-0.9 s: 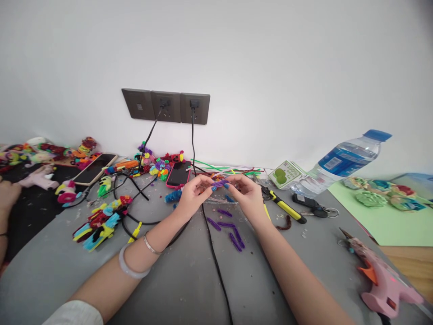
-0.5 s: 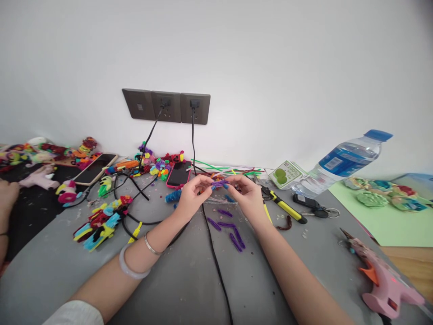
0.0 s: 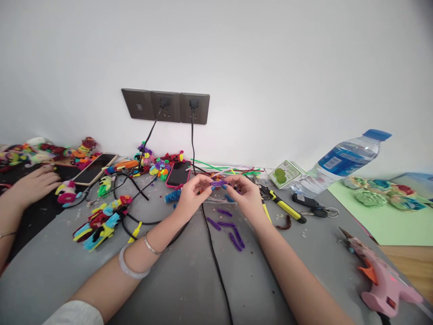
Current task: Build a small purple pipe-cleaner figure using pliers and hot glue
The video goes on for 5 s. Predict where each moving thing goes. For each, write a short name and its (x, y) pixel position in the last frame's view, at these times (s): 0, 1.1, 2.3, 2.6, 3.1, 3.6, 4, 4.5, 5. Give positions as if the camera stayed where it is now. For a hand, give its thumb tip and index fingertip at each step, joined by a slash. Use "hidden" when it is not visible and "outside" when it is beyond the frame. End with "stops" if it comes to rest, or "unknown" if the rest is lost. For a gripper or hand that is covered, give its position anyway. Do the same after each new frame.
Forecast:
pink hot glue gun: (380, 277) (380, 277) (388, 271) (390, 270) (342, 188) (273, 192) (261, 199) stops

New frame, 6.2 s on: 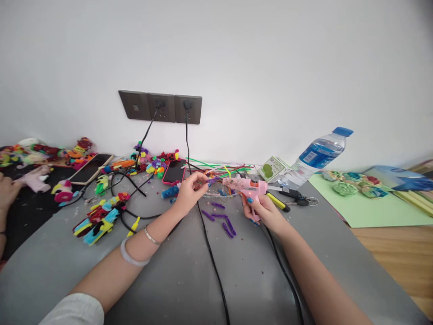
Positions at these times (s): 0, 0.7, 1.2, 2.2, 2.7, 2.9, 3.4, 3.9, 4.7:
pink hot glue gun: (249, 189) (251, 188) (254, 186) (350, 239) (350, 248) (346, 247) (341, 247) stops
short purple pipe-cleaner piece: (230, 226) (230, 226) (230, 226) (230, 226) (230, 226) (230, 226) (230, 226) (240, 222) (226, 171)
right hand: (247, 196)/(244, 207) (248, 196)/(251, 215) (249, 193)/(246, 206) (347, 240)/(335, 233) (330, 254)/(333, 260) (327, 255)/(339, 261) (267, 235)/(268, 236) (247, 224)/(244, 226) (226, 172)/(227, 173)

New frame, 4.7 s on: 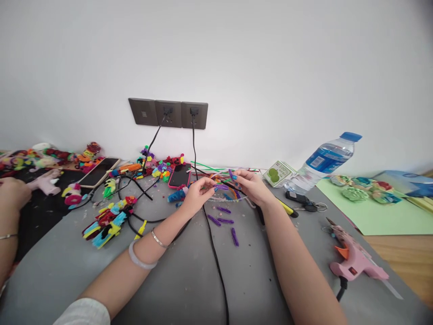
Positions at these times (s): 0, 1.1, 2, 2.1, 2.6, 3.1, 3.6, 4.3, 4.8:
short purple pipe-cleaner piece: (231, 175) (224, 182) (222, 185) (222, 185) (221, 185) (220, 184) (220, 182) hidden hidden
right hand: (232, 177)/(233, 178) (227, 183)/(229, 186) (223, 184)/(228, 184) (222, 184)/(228, 185) (221, 186)/(227, 185) (223, 183)/(219, 181) (222, 185)/(219, 179) (218, 186)/(217, 182) (217, 187)/(216, 184)

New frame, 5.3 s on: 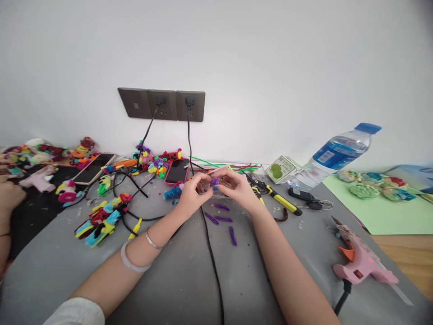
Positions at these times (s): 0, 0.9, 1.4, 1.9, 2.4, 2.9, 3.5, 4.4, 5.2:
left hand: (211, 188)/(212, 182) (218, 186)/(217, 184) (219, 188)/(217, 187) (219, 187)/(216, 188) (219, 189)/(219, 189) (219, 189)/(219, 187) (216, 191)/(214, 182) (214, 185)/(210, 180) (213, 184)/(210, 179)
right hand: (215, 186)/(213, 178) (219, 182)/(217, 182) (218, 184)/(217, 184) (218, 185)/(217, 185) (218, 188)/(221, 188) (219, 185)/(218, 186) (218, 184)/(218, 182) (219, 182)/(218, 176) (219, 181)/(218, 177)

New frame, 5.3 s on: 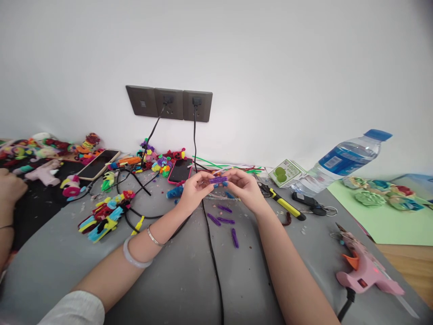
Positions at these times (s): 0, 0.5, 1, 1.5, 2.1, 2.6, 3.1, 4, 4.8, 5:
purple pipe-cleaner figure: (219, 181) (218, 180) (219, 179) (219, 180) (219, 180) (218, 182) (217, 181) (218, 184) (219, 190) (218, 191)
left hand: (217, 184)/(213, 180) (217, 184)/(213, 181) (216, 184)/(215, 179) (215, 184)/(215, 180) (215, 184)/(215, 180) (219, 187)/(217, 179) (216, 185)/(215, 180) (216, 188)/(217, 182) (219, 191)/(219, 189) (220, 192)/(220, 190)
right hand: (223, 181)/(222, 178) (223, 181)/(222, 178) (224, 179)/(223, 176) (224, 179)/(223, 178) (224, 179)/(222, 178) (223, 179)/(223, 184) (222, 182)/(221, 176) (221, 182)/(223, 182) (220, 190)/(219, 190) (221, 190)/(219, 190)

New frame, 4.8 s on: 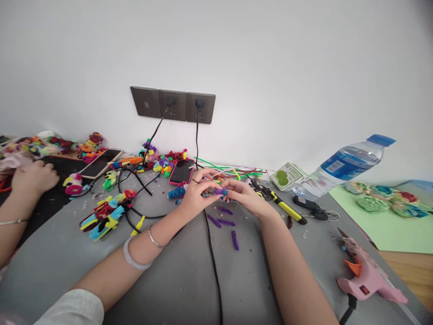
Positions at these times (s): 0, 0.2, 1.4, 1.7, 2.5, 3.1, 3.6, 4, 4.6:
purple pipe-cleaner figure: (220, 191) (220, 192) (218, 190) (216, 187) (218, 187) (218, 185) stops
left hand: (220, 193)/(221, 190) (221, 193)/(221, 191) (219, 192)/(220, 190) (217, 189)/(218, 185) (220, 192)/(216, 178) (219, 190)/(218, 184) stops
right hand: (221, 191)/(220, 192) (222, 192)/(220, 192) (220, 187)/(219, 187) (230, 176)/(226, 178) (221, 186)/(222, 185) (224, 186)/(226, 184) stops

